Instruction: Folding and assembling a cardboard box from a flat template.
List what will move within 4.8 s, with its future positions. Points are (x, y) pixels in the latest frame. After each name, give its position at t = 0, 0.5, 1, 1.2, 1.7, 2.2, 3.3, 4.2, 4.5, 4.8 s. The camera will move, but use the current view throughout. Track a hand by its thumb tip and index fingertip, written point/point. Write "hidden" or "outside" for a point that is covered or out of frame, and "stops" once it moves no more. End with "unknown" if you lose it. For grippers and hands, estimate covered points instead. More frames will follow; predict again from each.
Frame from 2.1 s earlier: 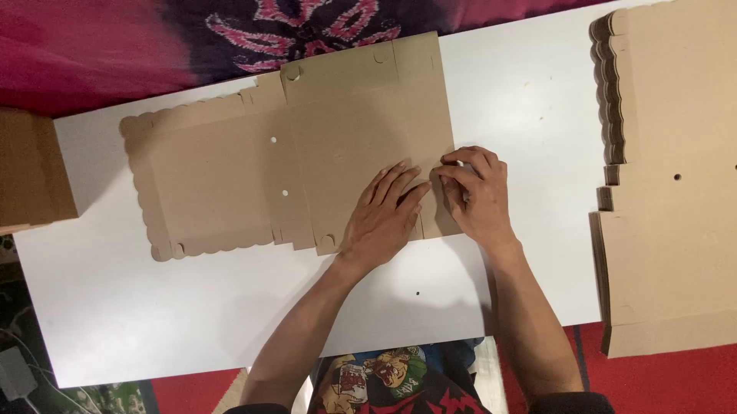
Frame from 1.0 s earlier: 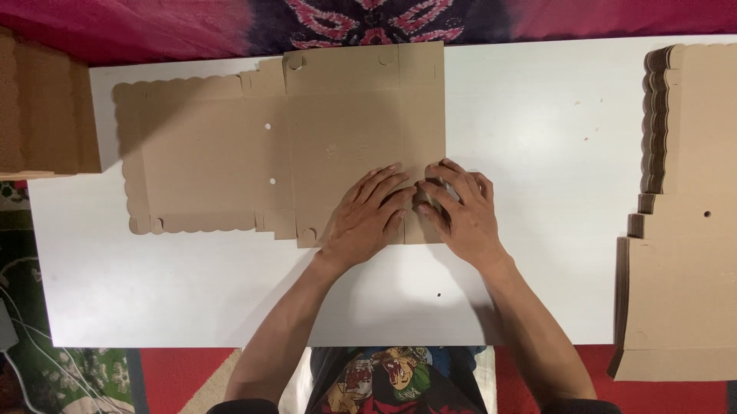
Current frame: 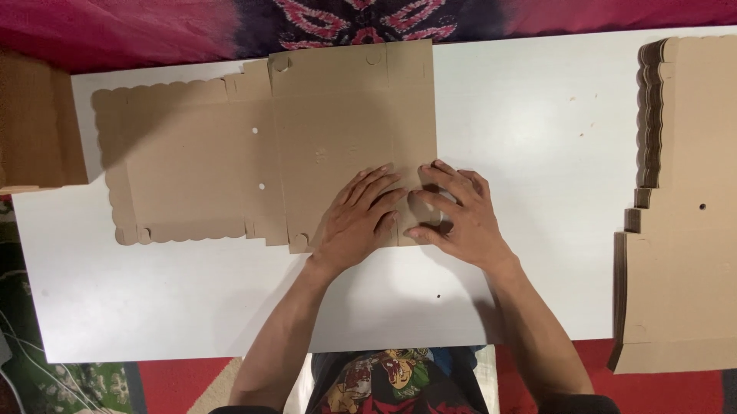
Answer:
left hand: (398, 213)/(405, 191) (383, 212)/(393, 196) (399, 260)/(401, 200) (398, 261)/(398, 205) (399, 252)/(398, 203) (405, 251)/(403, 198) (402, 249)/(401, 200) (403, 248)/(400, 200) (406, 245)/(401, 199) (407, 240)/(400, 200)
right hand: (406, 231)/(416, 197) (401, 258)/(407, 201) (401, 256)/(406, 201) (403, 254)/(407, 203) (403, 253)/(407, 200) (403, 251)/(406, 195) (407, 250)/(411, 197) (412, 249)/(413, 204) (424, 224)/(417, 202) (431, 212)/(417, 199)

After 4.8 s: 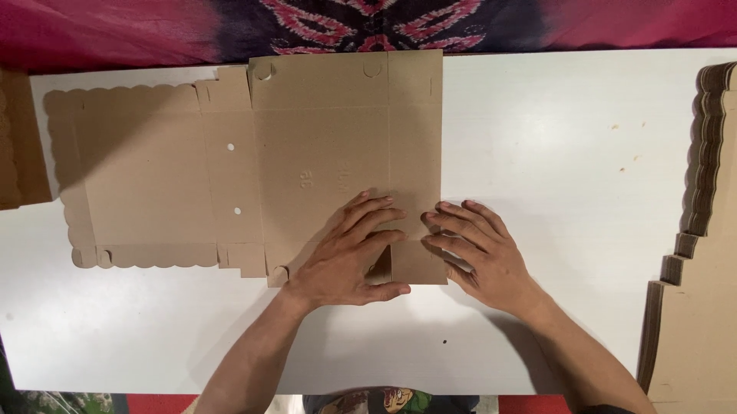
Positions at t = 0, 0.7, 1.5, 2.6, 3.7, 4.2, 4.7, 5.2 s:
left hand: (412, 292)/(406, 240) (415, 283)/(402, 245) (403, 243)/(395, 236) (407, 235)/(391, 232) (398, 235)/(393, 228) (394, 239)/(398, 229) (404, 235)/(396, 230) (406, 236)/(396, 229)
right hand: (441, 254)/(425, 239) (433, 250)/(431, 240) (427, 246)/(434, 238) (434, 243)/(442, 234) (430, 253)/(431, 236) (426, 253)/(428, 235) (422, 235)/(431, 235) (422, 229)/(424, 227)

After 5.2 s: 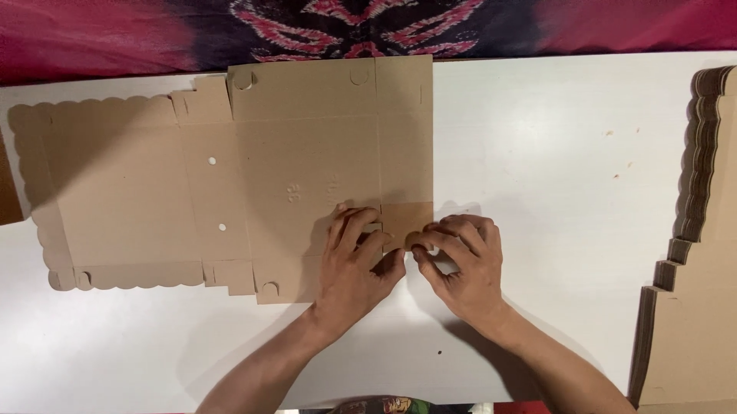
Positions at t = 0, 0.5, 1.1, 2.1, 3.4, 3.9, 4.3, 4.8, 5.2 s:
left hand: (399, 249)/(390, 242) (385, 251)/(390, 239) (384, 251)/(390, 241) (399, 250)/(390, 243) (379, 255)/(389, 245) (406, 252)/(388, 246) (399, 254)/(385, 249) (392, 253)/(383, 249) (391, 253)/(384, 247)
right hand: (416, 243)/(418, 241) (430, 246)/(422, 239) (425, 249)/(420, 243) (419, 255)/(416, 222) (435, 254)/(421, 224) (422, 251)/(417, 227) (412, 253)/(415, 222) (405, 254)/(418, 208) (415, 255)/(420, 211)

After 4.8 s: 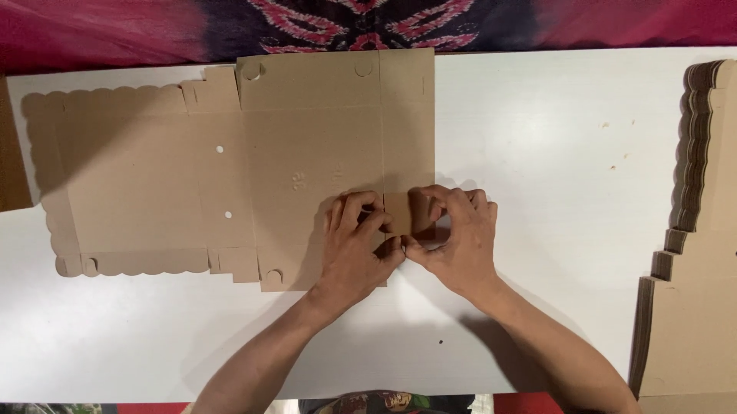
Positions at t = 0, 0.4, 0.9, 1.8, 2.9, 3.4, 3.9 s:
right hand: (408, 240)/(421, 194) (417, 242)/(423, 198) (435, 239)/(424, 201) (419, 241)/(420, 205) (438, 240)/(424, 208) (432, 239)/(420, 209) (417, 241)/(418, 209)

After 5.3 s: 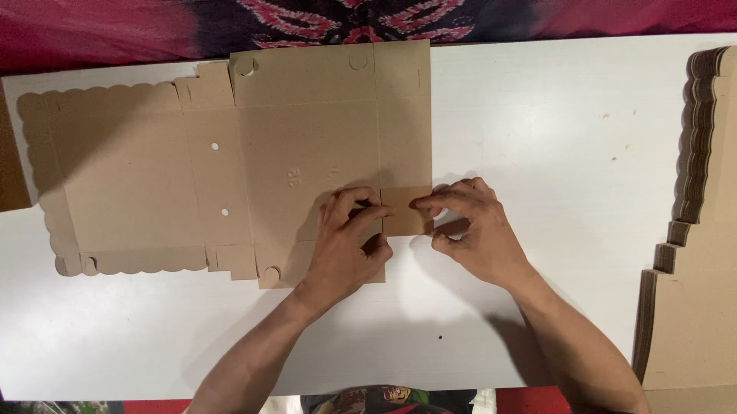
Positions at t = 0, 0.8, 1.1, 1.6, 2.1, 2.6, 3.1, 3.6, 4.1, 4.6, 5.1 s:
left hand: (381, 239)/(392, 217) (400, 235)/(393, 214) (395, 236)/(390, 215) (383, 237)/(390, 216) (381, 238)/(391, 217) (380, 239)/(391, 217) (392, 235)/(391, 214) (399, 235)/(394, 214) (383, 238)/(391, 217) (392, 237)/(391, 217) (398, 238)/(392, 217)
right hand: (437, 237)/(419, 209) (415, 236)/(420, 217) (419, 238)/(423, 221) (435, 237)/(428, 225) (433, 236)/(427, 225) (408, 237)/(426, 228) (416, 236)/(427, 230) (417, 238)/(427, 229) (433, 236)/(435, 232) (426, 235)/(434, 232) (419, 239)/(430, 232)

